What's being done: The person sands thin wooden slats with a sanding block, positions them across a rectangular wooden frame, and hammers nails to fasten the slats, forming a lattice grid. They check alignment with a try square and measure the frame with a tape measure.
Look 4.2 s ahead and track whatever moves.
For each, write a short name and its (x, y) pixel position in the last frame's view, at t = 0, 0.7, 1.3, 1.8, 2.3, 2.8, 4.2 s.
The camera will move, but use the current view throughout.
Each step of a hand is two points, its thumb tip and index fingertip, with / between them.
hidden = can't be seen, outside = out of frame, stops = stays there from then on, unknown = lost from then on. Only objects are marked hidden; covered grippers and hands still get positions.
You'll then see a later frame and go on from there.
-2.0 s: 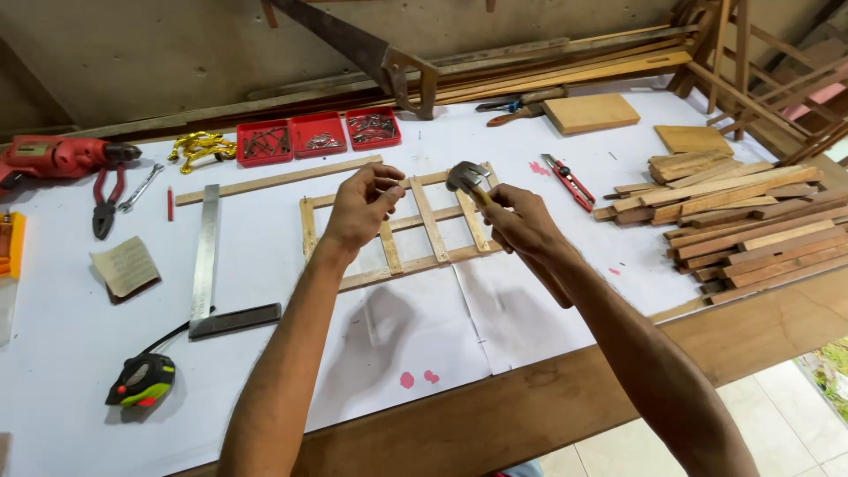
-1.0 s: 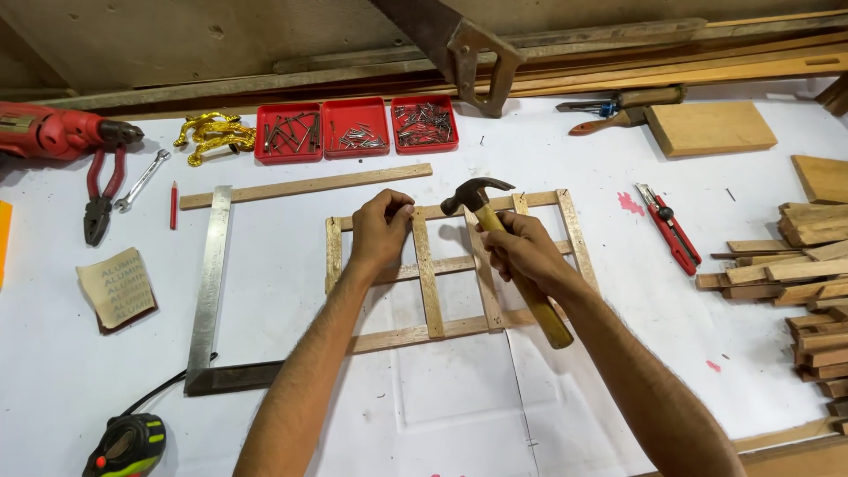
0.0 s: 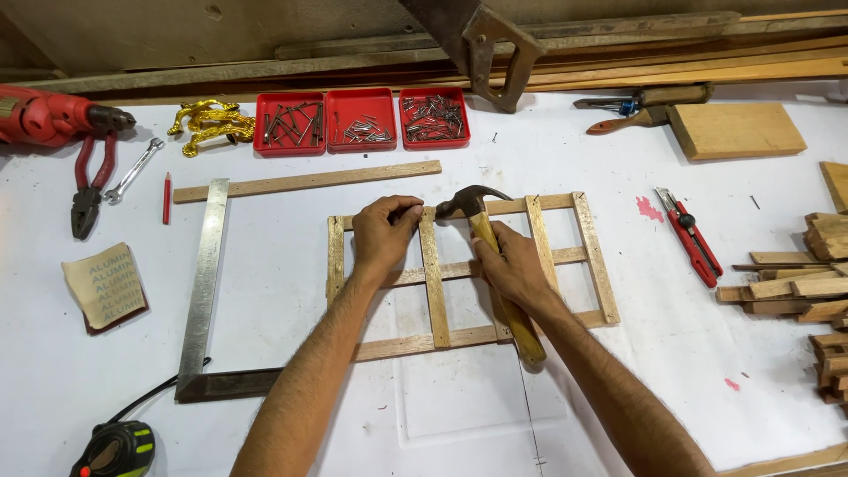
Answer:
claw hammer with wooden handle: (496, 264) (493, 264) (490, 258) (483, 246) (484, 251) (482, 244) (498, 216)
right hand: (478, 239)/(477, 247) (476, 239)/(475, 245) (469, 238)/(477, 242) (453, 230)/(459, 219) (456, 234)/(460, 227) (455, 222)/(456, 212) (468, 196)/(468, 186)

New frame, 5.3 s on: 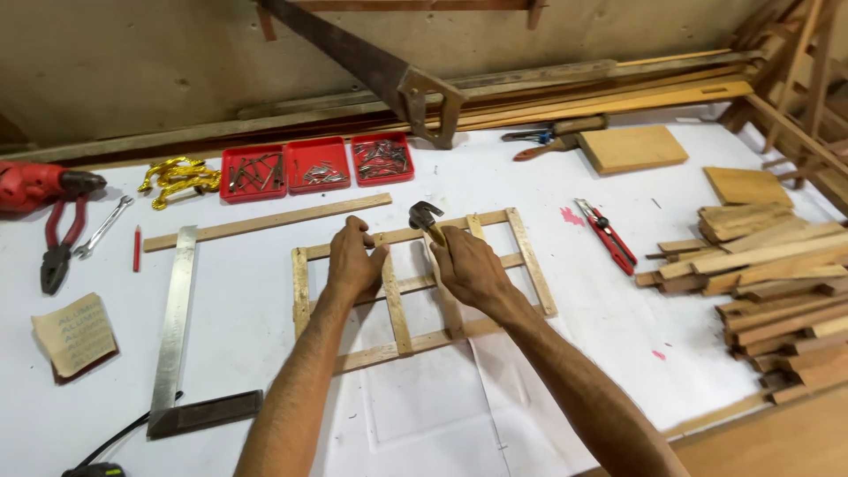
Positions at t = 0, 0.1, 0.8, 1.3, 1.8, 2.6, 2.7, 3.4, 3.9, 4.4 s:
claw hammer with wooden handle: (466, 265) (480, 266) (653, 358) (668, 366) (683, 373) stops
left hand: (386, 247)/(364, 228) (387, 245)/(366, 226) (619, 349)/(630, 291) (599, 322)/(601, 274) (449, 310)/(433, 261) (405, 364)/(379, 287) (404, 362)/(378, 286) (401, 358)/(379, 284) (406, 359)/(384, 285) (385, 352)/(368, 286)
right hand: (435, 244)/(442, 245) (457, 245)/(461, 245) (653, 340)/(665, 336) (634, 312)/(650, 298) (477, 297)/(484, 278) (405, 297)/(401, 287) (406, 296)/(401, 285) (406, 293)/(400, 283) (421, 287)/(412, 280) (446, 293)/(443, 280)

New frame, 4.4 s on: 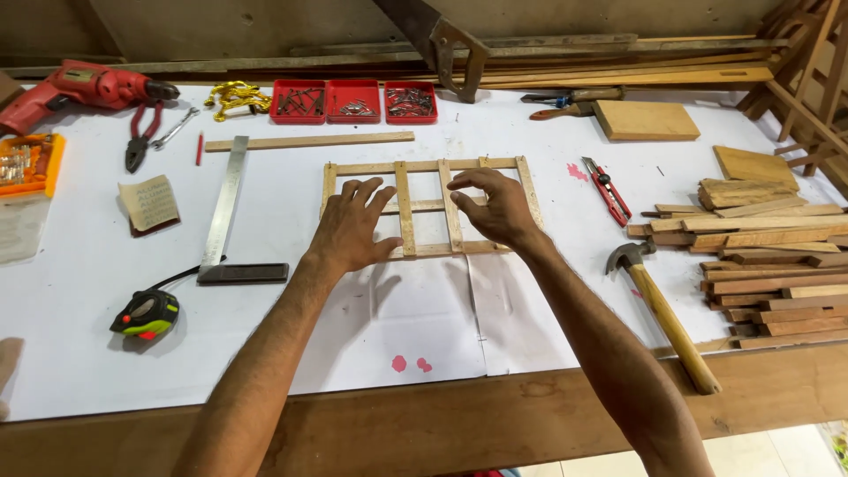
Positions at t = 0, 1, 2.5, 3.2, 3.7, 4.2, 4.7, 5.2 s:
folded maroon sandpaper with tan backing: (150, 204) (140, 196) (409, 200) (397, 218) (398, 219) (408, 215) (397, 193) (398, 197)
left hand: (397, 248)/(389, 190) (168, 209)/(103, 205) (409, 215)/(411, 196) (386, 235)/(397, 218) (397, 234)/(397, 218) (393, 225)/(399, 209) (386, 210)/(401, 191) (385, 213)/(401, 195)
right hand: (453, 197)/(452, 187) (197, 207)/(195, 196) (424, 206)/(404, 190) (417, 242)/(403, 214) (413, 237)/(405, 216) (420, 223)/(406, 204) (421, 214)/(401, 185) (435, 222)/(402, 191)

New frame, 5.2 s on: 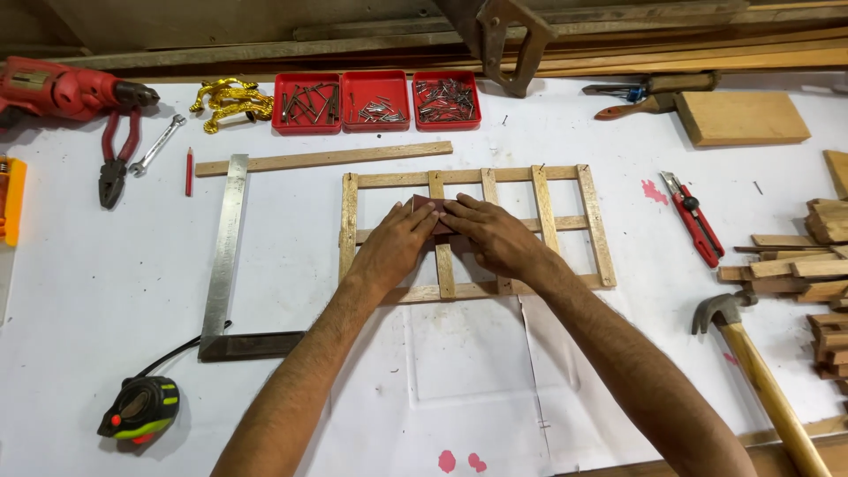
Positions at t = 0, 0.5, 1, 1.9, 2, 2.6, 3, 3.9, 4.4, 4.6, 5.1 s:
folded maroon sandpaper with tan backing: (433, 216) (431, 225) (432, 207) (430, 211) (431, 209) (431, 229) (432, 229) (434, 228) (434, 220) (435, 200) (412, 186)
left hand: (417, 235)/(436, 212) (414, 254)/(435, 224) (417, 219)/(432, 196) (411, 232)/(429, 208) (416, 227)/(429, 201) (424, 262)/(431, 233) (422, 261)/(431, 233) (418, 260)/(434, 235) (424, 244)/(433, 220) (423, 221)/(432, 199) (355, 164)/(352, 181)
right hand: (478, 246)/(440, 212) (470, 275)/(436, 223) (457, 230)/(439, 198) (455, 235)/(434, 209) (454, 232)/(435, 205) (474, 267)/(437, 238) (476, 252)/(439, 240) (475, 267)/(442, 240) (454, 237)/(443, 223) (450, 223)/(440, 201) (440, 154)/(438, 202)

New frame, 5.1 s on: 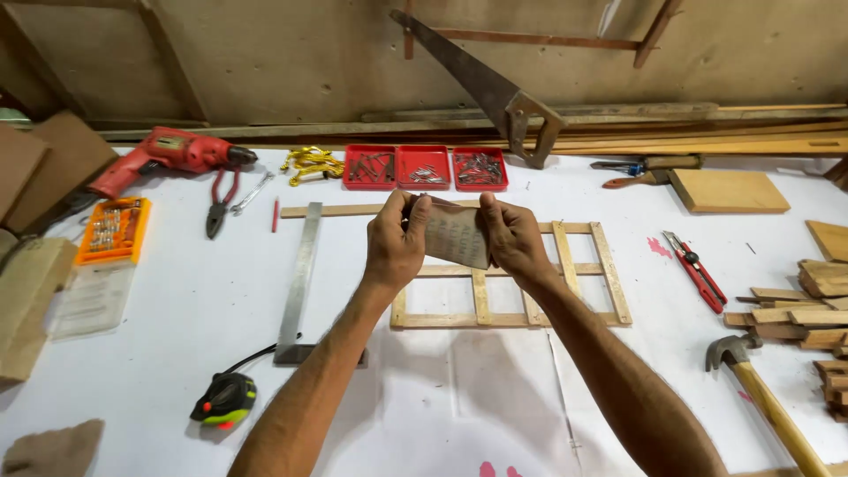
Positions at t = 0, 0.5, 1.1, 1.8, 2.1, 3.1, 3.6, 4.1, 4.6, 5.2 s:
folded maroon sandpaper with tan backing: (454, 233) (278, 282) (185, 288) (204, 294) (190, 307) stops
steel try square with black handle: (298, 286) (298, 286) (298, 286) (298, 286) (298, 286) (298, 286) (298, 286) (298, 286) (290, 282) (313, 249)
left hand: (428, 199)/(420, 215) (193, 262)/(200, 280) (163, 327)/(150, 305) (187, 331)/(166, 310) (230, 299)/(217, 287) (473, 337)/(454, 274) (471, 336)/(452, 280) (476, 338)/(452, 276) (291, 325)/(258, 323) (309, 285)/(283, 282)
right hand: (487, 198)/(483, 236) (269, 253)/(278, 288) (181, 283)/(166, 277) (223, 299)/(200, 292) (299, 283)/(291, 272) (494, 346)/(479, 275) (493, 340)/(489, 284) (491, 332)/(488, 287) (337, 358)/(338, 329) (338, 343)/(341, 325)

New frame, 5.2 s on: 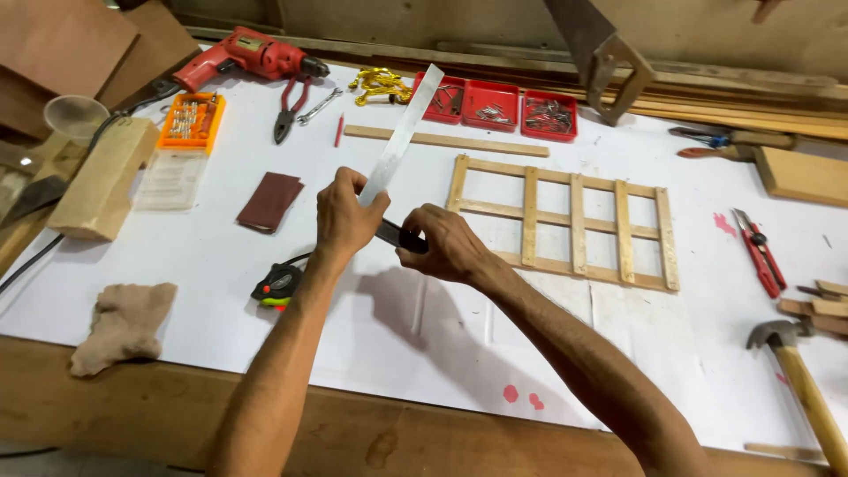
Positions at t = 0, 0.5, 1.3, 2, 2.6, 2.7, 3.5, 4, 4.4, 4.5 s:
steel try square with black handle: (387, 164) (599, 189) (615, 223) (616, 225) (627, 220) (623, 199) (348, 181) (353, 175) (355, 165) (355, 165)
left hand: (385, 193)/(362, 186) (548, 195)/(544, 199) (523, 250)/(525, 214) (523, 249)/(525, 215) (523, 252)/(527, 213) (518, 236)/(521, 201) (341, 220)/(335, 203) (347, 215)/(334, 206) (375, 201)/(366, 186) (398, 199)/(389, 184)
right hand: (406, 250)/(411, 234) (550, 242)/(549, 247) (546, 238)/(552, 249) (545, 240)/(553, 251) (545, 242)/(553, 253) (546, 241)/(557, 245) (370, 244)/(369, 239) (370, 235)/(383, 236) (396, 236)/(396, 201) (420, 235)/(423, 198)

